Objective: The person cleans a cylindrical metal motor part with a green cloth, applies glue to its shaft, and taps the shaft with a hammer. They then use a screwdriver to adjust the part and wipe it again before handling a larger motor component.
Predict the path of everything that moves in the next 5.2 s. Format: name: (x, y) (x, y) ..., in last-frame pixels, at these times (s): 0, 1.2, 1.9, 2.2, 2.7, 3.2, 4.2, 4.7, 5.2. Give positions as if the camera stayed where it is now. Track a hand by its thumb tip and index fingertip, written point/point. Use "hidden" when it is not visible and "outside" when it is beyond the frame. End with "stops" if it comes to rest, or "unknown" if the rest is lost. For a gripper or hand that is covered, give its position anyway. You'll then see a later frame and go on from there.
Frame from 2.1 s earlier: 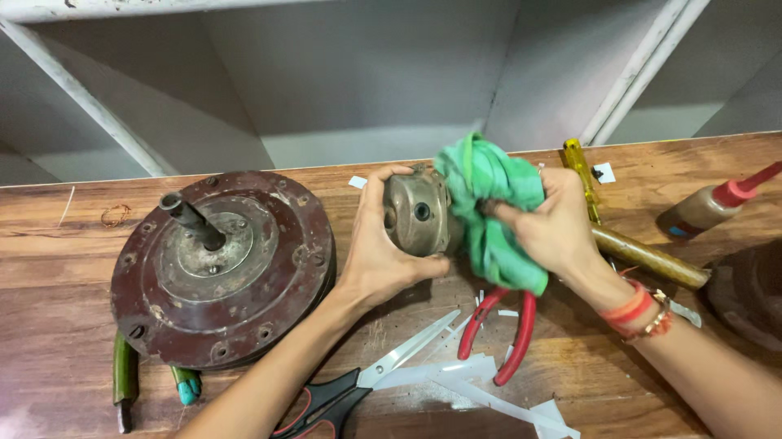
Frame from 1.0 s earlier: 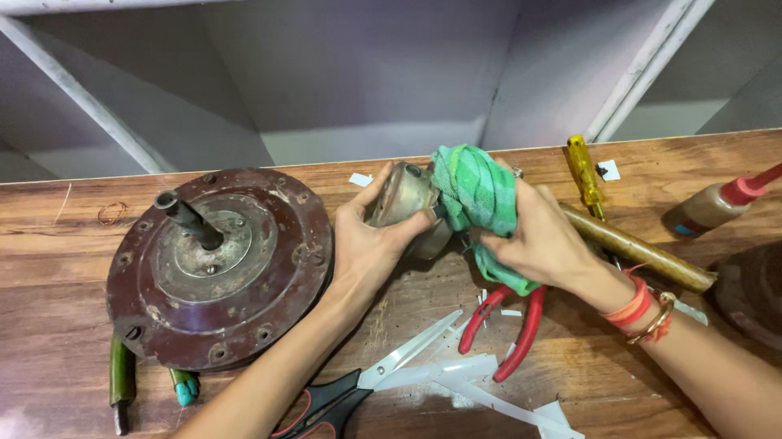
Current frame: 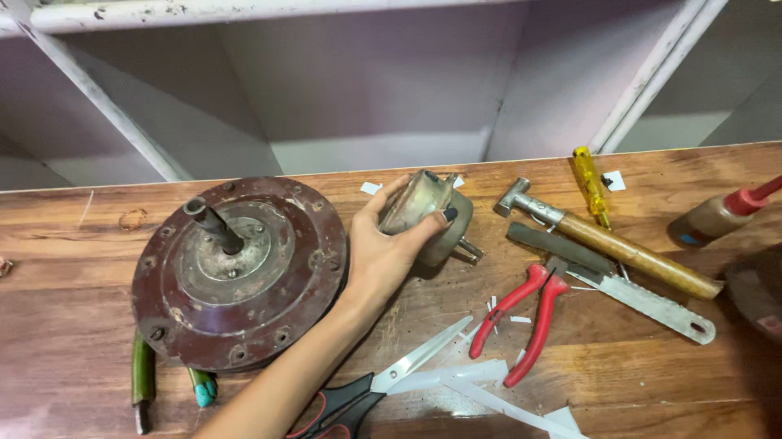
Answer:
small cylindrical metal motor: (430, 219) (430, 218) (426, 225) (426, 226) (424, 227) (438, 232) (443, 235) (439, 228) (442, 227)
glue bottle with red nozzle: (715, 216) (715, 216) (707, 215) (658, 194) (477, 236) (507, 195) (529, 195) (518, 198) (519, 202)
left hand: (443, 219)/(416, 179) (461, 247)/(411, 170) (393, 191)/(406, 177) (416, 224)/(412, 185) (432, 232)/(414, 186) (457, 254)/(439, 200) (476, 282)/(441, 195) (460, 259)/(432, 190) (466, 265)/(435, 191)
right hand: (706, 181)/(713, 139) (721, 218)/(745, 158) (699, 210)/(709, 171) (665, 193)/(671, 104) (474, 252)/(498, 174) (518, 222)/(550, 150) (572, 193)/(589, 135) (555, 201)/(579, 147) (563, 206)/(583, 153)

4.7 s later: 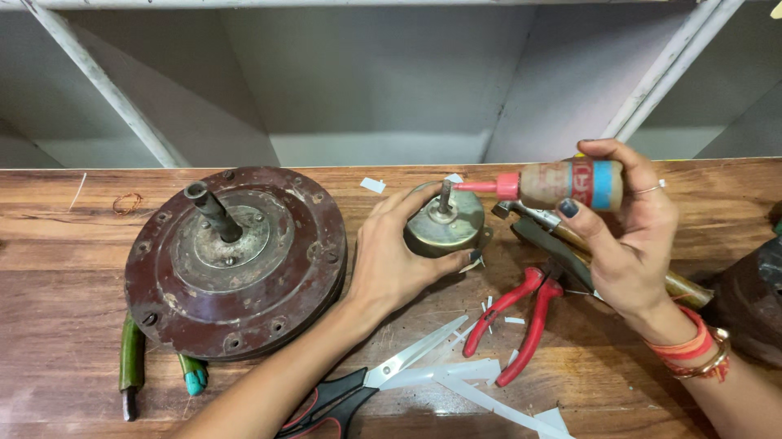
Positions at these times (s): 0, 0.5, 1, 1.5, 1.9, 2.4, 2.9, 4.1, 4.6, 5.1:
glue bottle with red nozzle: (556, 185) (560, 189) (562, 186) (560, 189) (559, 190) (565, 188) (560, 189) (649, 195) (657, 194) (657, 194)
right hand: (564, 204)/(590, 152) (571, 209)/(594, 157) (568, 210)/(593, 156) (567, 209)/(591, 163) (567, 210)/(591, 169) (574, 209)/(593, 165) (572, 207)/(587, 170) (659, 162)/(722, 112) (458, 185)/(445, 176) (447, 204)/(440, 193)

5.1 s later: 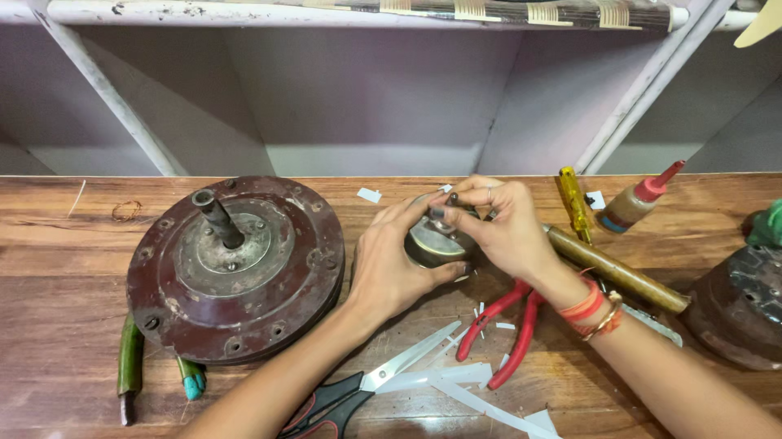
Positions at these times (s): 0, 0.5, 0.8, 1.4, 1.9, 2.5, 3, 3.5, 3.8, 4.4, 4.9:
hammer with wooden handle: (594, 260) (594, 260) (594, 260) (594, 260) (594, 260) (585, 251) (588, 171) (557, 182) (562, 180) (562, 187) (562, 187)
left hand: (461, 273)/(440, 195) (459, 265)/(419, 181) (458, 270)/(422, 184) (459, 269)/(423, 184) (457, 269)/(423, 186) (459, 268)/(418, 188) (462, 270)/(446, 204) (462, 269)/(442, 205) (461, 269)/(444, 203) stops
right hand: (441, 211)/(434, 201) (435, 217)/(431, 203) (438, 221)/(438, 205) (444, 216)/(439, 197) (447, 206)/(443, 201) (543, 243)/(556, 234) (550, 171)/(552, 138) (519, 183)/(516, 152) (521, 184)/(518, 154) stops

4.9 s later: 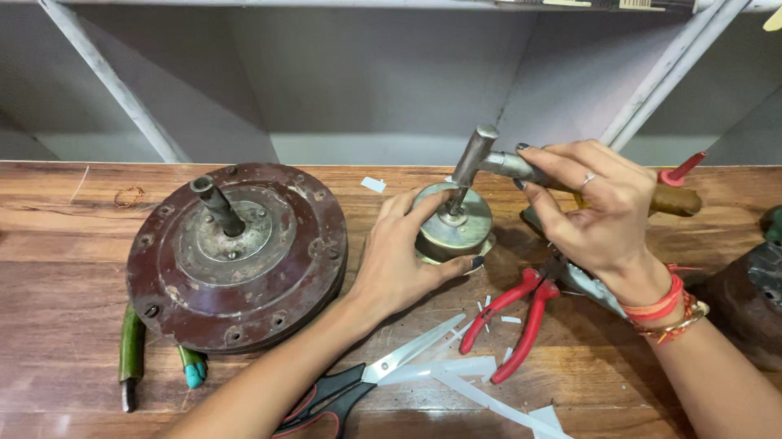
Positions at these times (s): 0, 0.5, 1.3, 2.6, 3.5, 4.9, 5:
hammer with wooden handle: (574, 179) (576, 174) (561, 212) (563, 213) (567, 211) (576, 230) (575, 234)
left hand: (469, 265)/(454, 194) (471, 260)/(435, 175) (469, 262)/(432, 186) (464, 262)/(423, 186) (472, 270)/(432, 185) (469, 260)/(435, 185) (473, 260)/(439, 183)
right hand: (533, 179)/(530, 147) (541, 177)/(535, 143) (522, 209)/(505, 178) (522, 207)/(513, 177) (526, 207)/(512, 178) (529, 210)/(522, 186) (526, 216)/(517, 188)

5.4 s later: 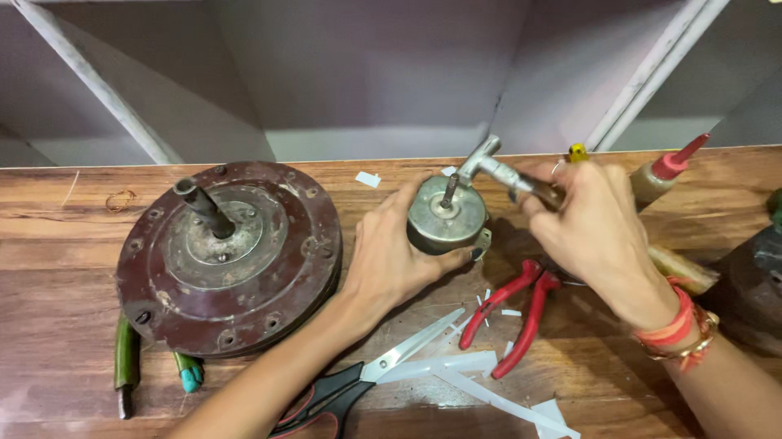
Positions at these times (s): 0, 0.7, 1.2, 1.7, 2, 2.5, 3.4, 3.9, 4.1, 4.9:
hammer with wooden handle: (579, 213) (586, 211) (585, 216) (582, 215) (584, 217) (588, 212) (573, 261) (567, 256) (568, 252) (567, 261)
left hand: (468, 250)/(429, 176) (471, 250)/(437, 173) (468, 250)/(430, 173) (465, 253)/(426, 175) (468, 250)/(431, 173) (473, 246)/(420, 186) (440, 223)/(426, 182) (464, 249)/(430, 181) (468, 256)/(428, 185) (465, 258)/(433, 184)
right hand: (531, 199)/(521, 170) (531, 199)/(525, 169) (531, 203)/(519, 170) (529, 201)/(521, 172) (529, 201)/(522, 170) (538, 207)/(517, 174) (494, 264)/(487, 237) stops

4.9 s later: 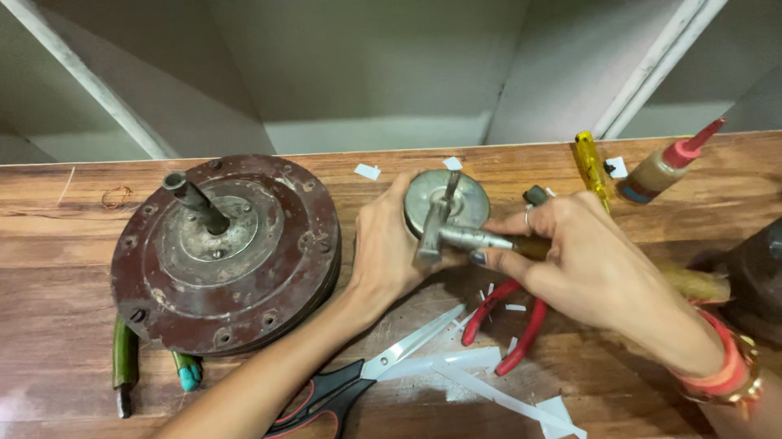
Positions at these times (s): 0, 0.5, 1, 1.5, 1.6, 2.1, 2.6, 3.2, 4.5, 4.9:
hammer with wooden handle: (568, 257) (568, 254) (573, 246) (573, 253) (567, 254) (573, 251) (575, 248) (621, 202) (576, 180) (575, 180)
right hand: (490, 256)/(486, 226) (492, 258)/(494, 231) (506, 259)/(496, 239) (497, 263)/(491, 240) (489, 255)/(485, 227) (497, 253)/(494, 224) (504, 255)/(498, 228) (558, 199)/(551, 181) (534, 166)/(512, 132) (526, 178)/(506, 136)

